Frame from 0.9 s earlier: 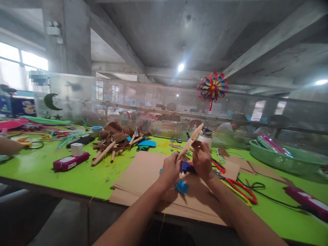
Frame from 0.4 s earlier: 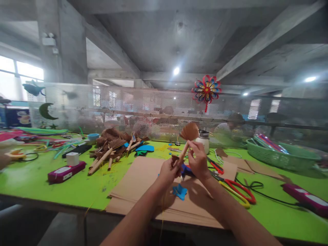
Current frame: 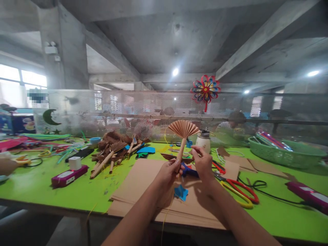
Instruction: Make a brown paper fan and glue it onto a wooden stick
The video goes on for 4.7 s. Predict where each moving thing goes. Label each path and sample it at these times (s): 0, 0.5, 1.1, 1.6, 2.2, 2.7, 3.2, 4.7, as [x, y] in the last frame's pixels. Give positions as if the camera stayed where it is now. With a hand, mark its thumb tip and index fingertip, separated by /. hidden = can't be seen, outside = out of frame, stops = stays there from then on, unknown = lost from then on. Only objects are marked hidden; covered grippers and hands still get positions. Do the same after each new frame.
brown pleated paper fan with handle: [183, 141] [186, 142] [181, 141] [180, 141] [188, 143] [166, 138] [168, 135] [190, 154]
thin yellow string: [165, 216] [167, 210] [172, 201] [172, 202] [171, 207] [169, 199] [170, 198] [169, 201]
left hand: [181, 160]/[182, 165] [182, 161]/[182, 167] [183, 161]/[180, 166] [181, 161]/[179, 167] [186, 164]/[183, 170] [172, 155]/[174, 158] [174, 154]/[176, 157] [189, 166]/[190, 167]
right hand: [193, 150]/[191, 148] [197, 144]/[195, 147] [190, 152]/[189, 157] [191, 150]/[189, 150] [204, 145]/[202, 145] [184, 157]/[185, 165] [170, 173]/[175, 180] [193, 151]/[192, 152]

